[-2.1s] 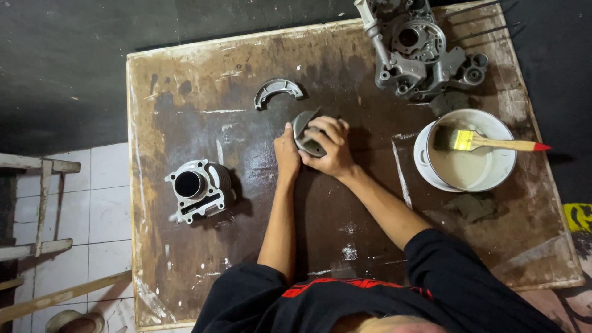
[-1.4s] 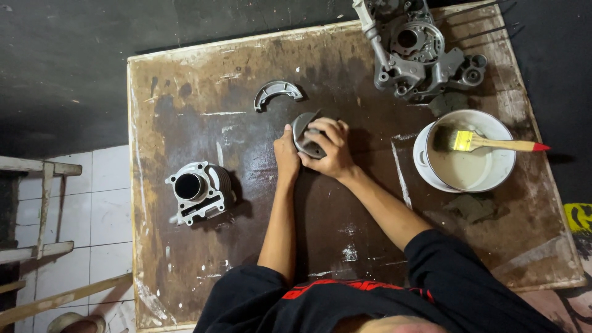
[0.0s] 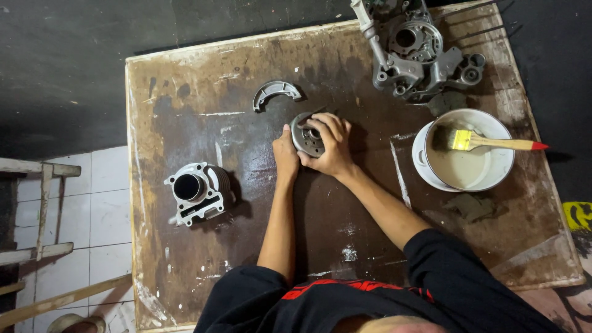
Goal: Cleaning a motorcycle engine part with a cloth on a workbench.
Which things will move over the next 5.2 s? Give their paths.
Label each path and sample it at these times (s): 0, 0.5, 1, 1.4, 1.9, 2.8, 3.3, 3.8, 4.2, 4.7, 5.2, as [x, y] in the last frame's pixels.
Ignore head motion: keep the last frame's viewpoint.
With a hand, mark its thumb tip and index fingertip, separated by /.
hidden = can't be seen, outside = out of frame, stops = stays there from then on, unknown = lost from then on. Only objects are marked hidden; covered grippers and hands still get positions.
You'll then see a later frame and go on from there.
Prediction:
gray abrasive cloth piece: [319, 117] [304, 127] [308, 120] [311, 118] [309, 120] [305, 125] [319, 114] [313, 120] [310, 121] [304, 125] [320, 112]
right hand: [298, 152]/[310, 124] [299, 153]/[305, 136] [299, 151]/[304, 129] [297, 154]/[306, 128] [299, 151]/[308, 130] [299, 151]/[306, 132] [299, 150]/[309, 121] [299, 152]/[310, 130] [299, 153]/[309, 132] [301, 153]/[305, 138] [301, 152]/[310, 119]

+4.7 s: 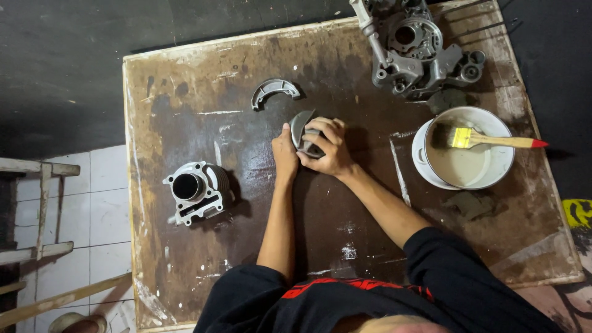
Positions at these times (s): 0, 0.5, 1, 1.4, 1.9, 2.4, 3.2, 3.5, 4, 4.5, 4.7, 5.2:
round metal flywheel with holes: [310, 135] [310, 134] [309, 134] [310, 136] [310, 133] [310, 131] [304, 129] stops
gray abrasive cloth piece: [304, 125] [320, 111] [306, 122] [305, 126] [305, 123] [321, 112] [318, 116] [317, 118] [312, 116] [322, 115] [307, 119] [310, 118]
left hand: [285, 126]/[300, 139] [284, 126]/[302, 135] [285, 126]/[301, 140] [285, 127]/[302, 139] [286, 125]/[303, 139] [286, 126]/[303, 127] [283, 134]/[295, 117] [279, 128]/[292, 119] [274, 127]/[288, 119] [276, 129]/[291, 121] stops
right hand: [301, 153]/[305, 138] [301, 152]/[310, 119] [304, 149]/[308, 132] [307, 161]/[306, 141] [302, 157]/[305, 135] [300, 148]/[310, 120] [301, 151]/[309, 117] [303, 150]/[307, 119] [299, 157]/[295, 126] [297, 157]/[306, 117] [298, 161]/[298, 132] [294, 156]/[296, 128]

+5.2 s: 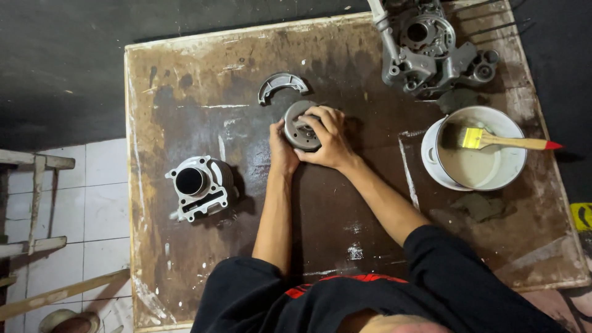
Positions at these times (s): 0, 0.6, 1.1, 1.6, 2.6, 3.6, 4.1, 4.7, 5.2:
gray abrasive cloth piece: [315, 110] [321, 109] [321, 109] [304, 111] [308, 106] [307, 107] [305, 109] [315, 103] [301, 114]
right hand: [298, 150]/[301, 120] [296, 149]/[303, 115] [297, 148]/[305, 116] [297, 148]/[299, 125] [297, 148]/[305, 111] [297, 147]/[305, 113] [296, 147]/[303, 117] [296, 146]/[309, 110] [297, 149]/[295, 127]

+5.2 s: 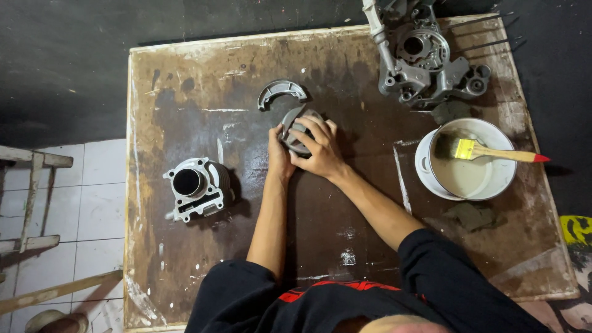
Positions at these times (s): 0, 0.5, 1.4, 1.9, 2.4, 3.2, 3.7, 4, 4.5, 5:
gray abrasive cloth piece: [298, 120] [312, 110] [299, 118] [306, 113] [301, 116] [301, 117] [308, 115] [300, 118] [315, 111] [301, 118]
right hand: [293, 154]/[292, 132] [293, 151]/[303, 118] [292, 153]/[295, 131] [292, 151]/[301, 121] [291, 153]/[295, 131] [292, 153]/[295, 130] [292, 153]/[298, 126] [293, 154]/[295, 131] [292, 150]/[306, 117] [292, 153]/[295, 133]

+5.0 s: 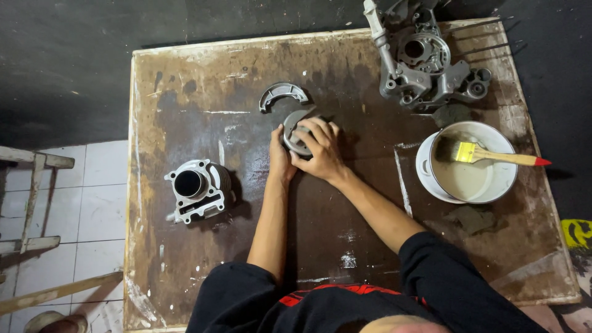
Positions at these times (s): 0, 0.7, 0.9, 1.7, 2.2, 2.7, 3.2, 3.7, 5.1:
right hand: [293, 154]/[296, 134] [292, 155]/[295, 137] [294, 153]/[305, 118] [293, 155]/[296, 135] [294, 154]/[298, 129] [293, 154]/[298, 132] [292, 154]/[297, 133] [294, 154]/[297, 126] [293, 155]/[299, 123]

